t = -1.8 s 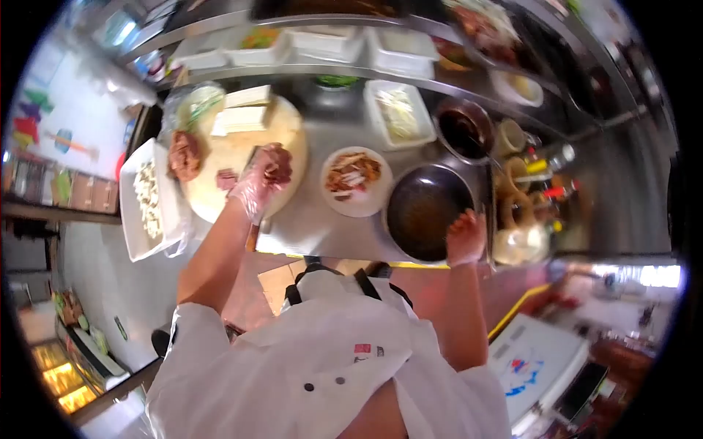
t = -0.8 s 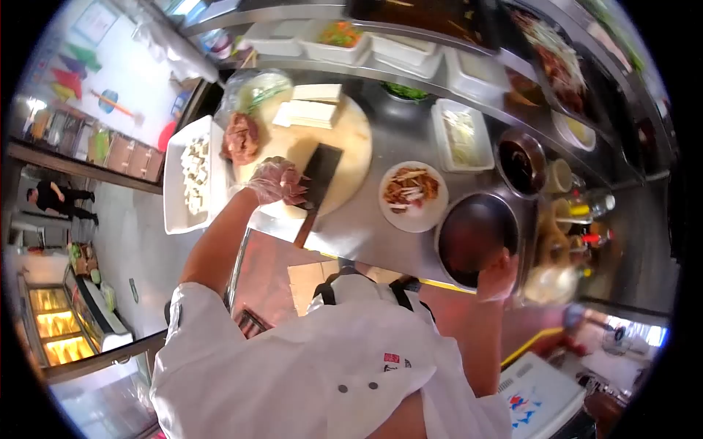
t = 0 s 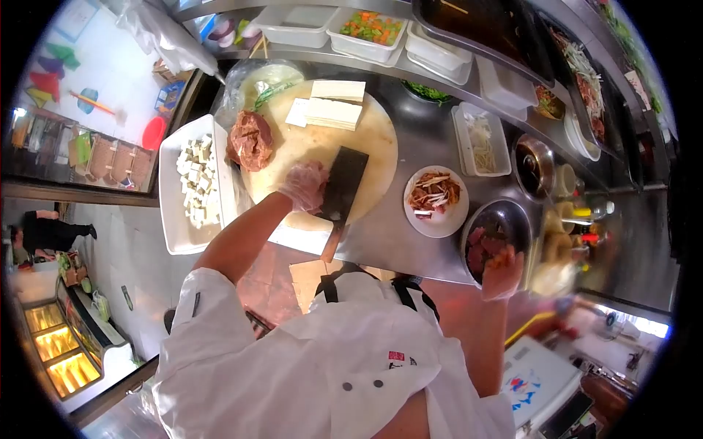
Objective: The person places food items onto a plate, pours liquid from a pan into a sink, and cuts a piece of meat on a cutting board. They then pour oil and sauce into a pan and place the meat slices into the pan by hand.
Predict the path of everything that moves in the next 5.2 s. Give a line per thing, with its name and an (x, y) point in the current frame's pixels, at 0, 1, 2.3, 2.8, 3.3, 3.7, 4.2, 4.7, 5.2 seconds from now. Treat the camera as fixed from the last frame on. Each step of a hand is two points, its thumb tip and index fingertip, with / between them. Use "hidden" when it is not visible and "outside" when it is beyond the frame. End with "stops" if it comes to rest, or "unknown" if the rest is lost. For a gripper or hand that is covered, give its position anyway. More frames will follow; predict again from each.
handful of raw meat slices: (312, 191) (297, 188) (293, 178) (290, 178) (293, 187) (468, 228) (489, 237) stops
left hand: (320, 196)/(323, 178) (313, 210)/(313, 170) (302, 193)/(296, 175) (302, 189)/(296, 182) (322, 194)/(316, 185) (504, 240)/(499, 232) (347, 166)/(341, 164) (325, 177)/(320, 171) (301, 164)/(297, 164)
right hand: (522, 253)/(510, 249) (522, 260)/(511, 257) (523, 263)/(513, 259) (531, 270)/(521, 266) (546, 267)/(538, 263) (552, 274)/(544, 270) (543, 280)/(537, 278) (538, 258)/(529, 252) (536, 261)/(527, 254)

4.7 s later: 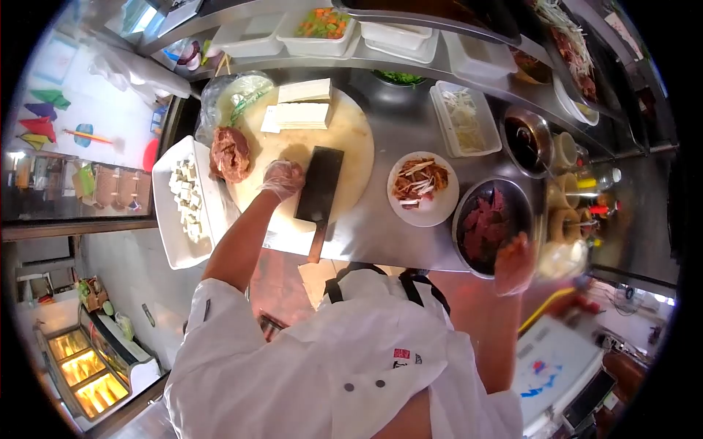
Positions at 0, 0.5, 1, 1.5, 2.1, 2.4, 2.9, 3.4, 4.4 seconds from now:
large dark metal bowl: (493, 225) (493, 225) (493, 225) (499, 226) (496, 244) (511, 235) (508, 261) (522, 242) (517, 238)
handful of raw meat slices: (487, 219) (487, 219) (487, 219) (487, 219) (493, 211) (491, 206) (496, 225) (497, 221) (505, 238)
left hand: (302, 179)/(297, 175) (280, 170)/(277, 170) (475, 219)/(476, 213) (477, 262)/(473, 260) (470, 284)/(470, 280) (483, 284)/(481, 277) (487, 291)/(484, 286) (499, 278)/(497, 274) (492, 267)/(491, 266)
right hand: (535, 241)/(524, 235) (533, 244)/(522, 237) (551, 245)/(541, 242) (567, 256)/(557, 251) (554, 250)/(543, 245) (518, 258)/(514, 250) (516, 273)/(512, 266) (508, 274)/(503, 269) (523, 260)/(521, 241)

